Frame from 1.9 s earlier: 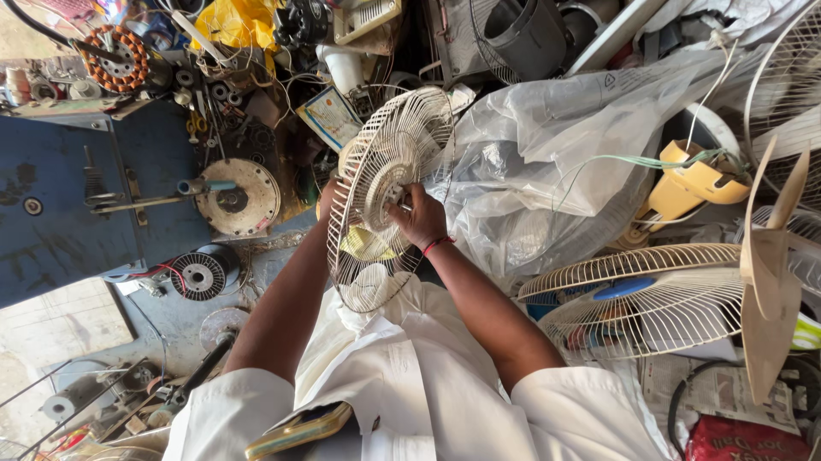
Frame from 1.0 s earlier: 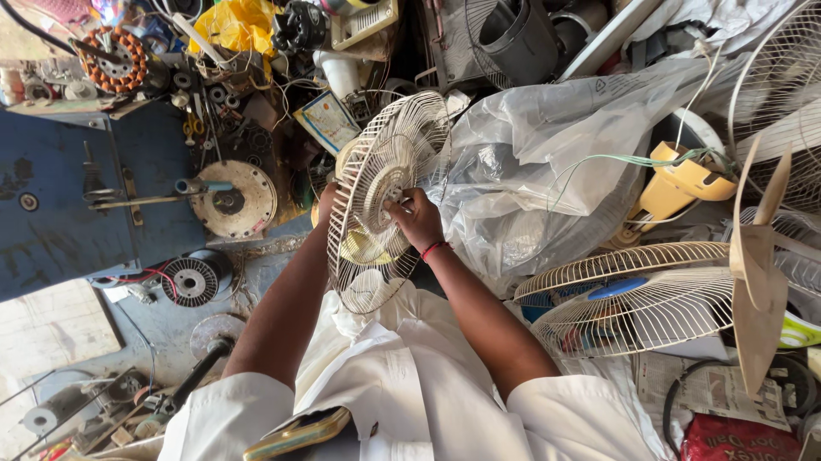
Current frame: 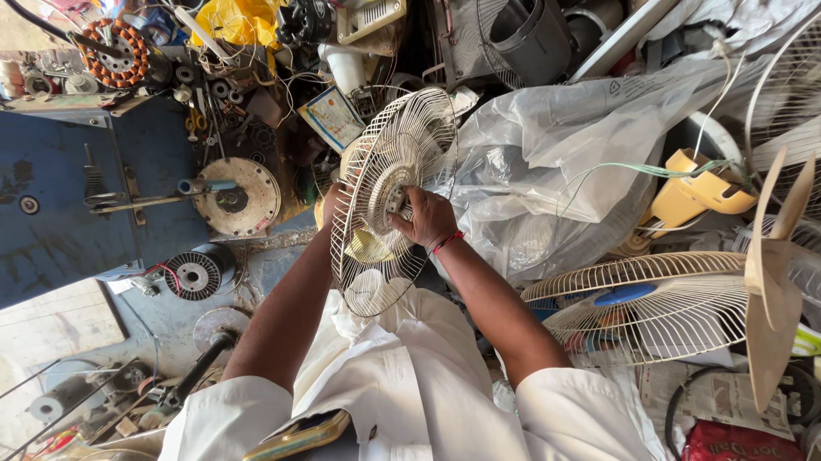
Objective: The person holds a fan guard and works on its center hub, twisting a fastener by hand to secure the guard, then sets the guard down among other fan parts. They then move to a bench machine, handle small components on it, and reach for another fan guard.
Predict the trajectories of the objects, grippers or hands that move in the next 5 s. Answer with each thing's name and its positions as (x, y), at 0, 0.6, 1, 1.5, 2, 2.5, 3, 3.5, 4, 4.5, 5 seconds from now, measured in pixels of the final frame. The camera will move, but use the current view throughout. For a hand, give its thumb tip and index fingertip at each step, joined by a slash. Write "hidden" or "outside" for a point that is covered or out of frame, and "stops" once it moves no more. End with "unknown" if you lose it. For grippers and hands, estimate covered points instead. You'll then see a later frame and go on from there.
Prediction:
white wire fan guard: (393, 197) (395, 200) (396, 203) (396, 213) (395, 211) (393, 193) (395, 182) (386, 187) (375, 204) (378, 218) (378, 218)
left hand: (362, 174)/(349, 184) (361, 185)/(355, 188) (363, 180)/(357, 177) (365, 184)/(347, 180) (362, 184)/(348, 185) (357, 166)/(352, 168) (295, 207)/(302, 208) (306, 251)/(304, 241) (319, 259)/(296, 238) (281, 233)/(314, 231) (296, 244)/(313, 231)
right hand: (387, 217)/(405, 187) (391, 212)/(408, 193) (393, 210)/(409, 200) (393, 227)/(407, 207) (391, 224)/(403, 203) (388, 210)/(403, 188) (382, 213)/(399, 192) (372, 218)/(394, 193) (367, 222)/(391, 195) (309, 304)/(304, 281) (299, 280)/(314, 274)

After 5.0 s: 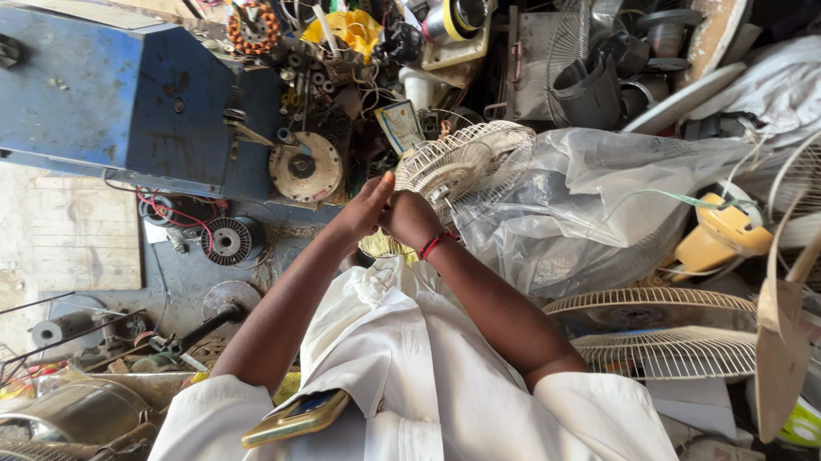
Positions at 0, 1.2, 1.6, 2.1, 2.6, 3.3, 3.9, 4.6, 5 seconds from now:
white wire fan guard: (459, 170) (450, 165) (450, 162) (450, 160) (449, 161) stops
left hand: (388, 176)/(392, 182) (395, 197)/(386, 169) stops
right hand: (373, 215)/(384, 216) (445, 181)/(446, 178) (443, 181)/(445, 178) (438, 184)/(437, 182) (437, 187)/(444, 181) (441, 179)/(444, 182) (437, 194)/(444, 182) (435, 187)/(442, 183) (439, 184)/(438, 183)

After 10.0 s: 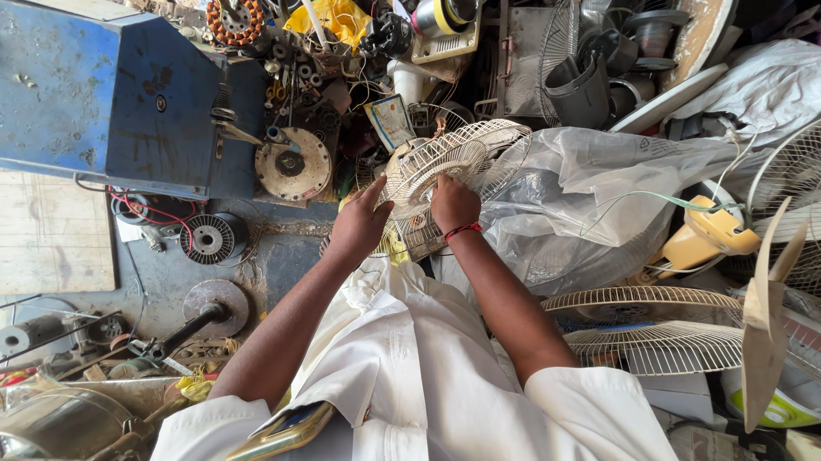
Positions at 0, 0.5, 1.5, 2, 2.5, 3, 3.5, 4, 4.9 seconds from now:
white wire fan guard: (453, 165) (446, 172) (441, 179) (440, 181) (442, 178) (446, 177) (445, 176) (445, 177) (442, 189)
left hand: (390, 204)/(381, 176) (383, 212)/(375, 183) (362, 229)/(354, 198) (364, 224)/(354, 195) (371, 218)/(359, 190) (373, 216)/(363, 190) (369, 219)/(361, 192) (369, 220)/(359, 192) (366, 229)/(354, 194)
right hand: (434, 188)/(442, 186) (429, 190)/(435, 189) (413, 198)/(418, 199) (410, 196)/(416, 195) (416, 190)/(420, 188) (418, 189)/(421, 187) (418, 193)/(422, 194) (416, 191)/(427, 196) (411, 196)/(423, 191)

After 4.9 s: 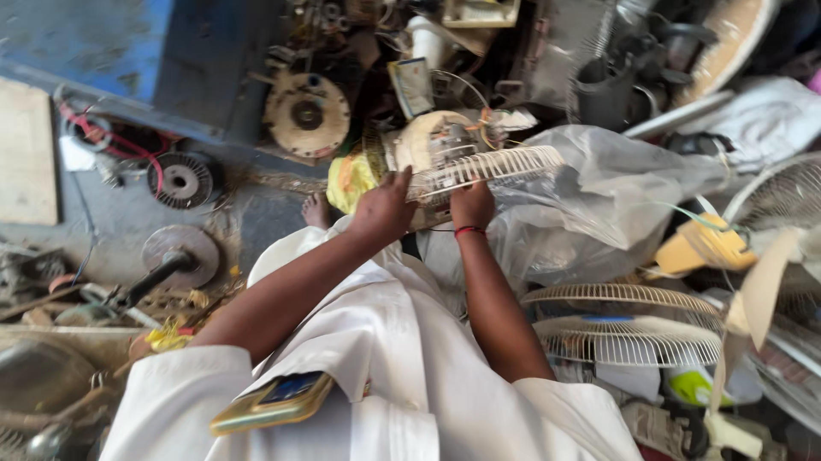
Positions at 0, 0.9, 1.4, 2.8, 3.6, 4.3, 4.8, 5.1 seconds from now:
white wire fan guard: (482, 173) (465, 178) (465, 178) (465, 178) (465, 178) (465, 178) hidden hidden
left hand: (415, 206)/(407, 168) (324, 189)/(322, 181) (322, 140)/(349, 114) outside outside outside outside outside
right hand: (457, 177)/(468, 173) (501, 205)/(494, 207) (361, 169)/(372, 131) (292, 116)/(294, 82) outside outside outside outside

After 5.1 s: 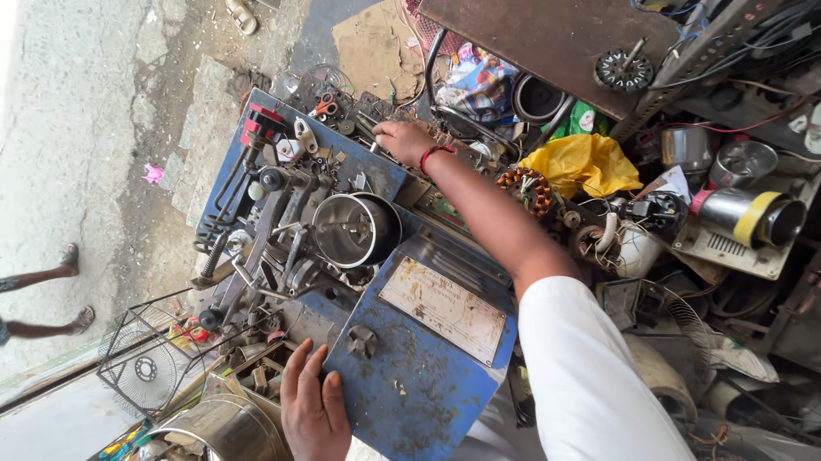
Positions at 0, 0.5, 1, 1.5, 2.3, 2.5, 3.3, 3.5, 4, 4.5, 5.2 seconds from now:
thin metal rod tool: hidden hidden hidden hidden hidden hidden (369, 123) (369, 123) (367, 119) (432, 72) (552, 205)
left hand: (330, 372)/(320, 349) (329, 368)/(319, 346) (333, 371)/(320, 348) (334, 370)/(321, 350) (336, 372)/(322, 352) (338, 374)/(323, 354) (321, 393)/(331, 381) (320, 389)/(330, 377) (341, 386)/(327, 364) (335, 371)/(321, 349) outside/(281, 440)
right hand: (372, 138)/(369, 129) (344, 135)/(349, 142) (354, 142)/(348, 145) (392, 119)/(389, 119) (405, 130)/(395, 115) (404, 142)/(397, 134) (388, 139)/(390, 139) (389, 141)/(386, 142) (366, 126)/(353, 110) (429, 87)/(430, 83) (589, 246)/(581, 228)

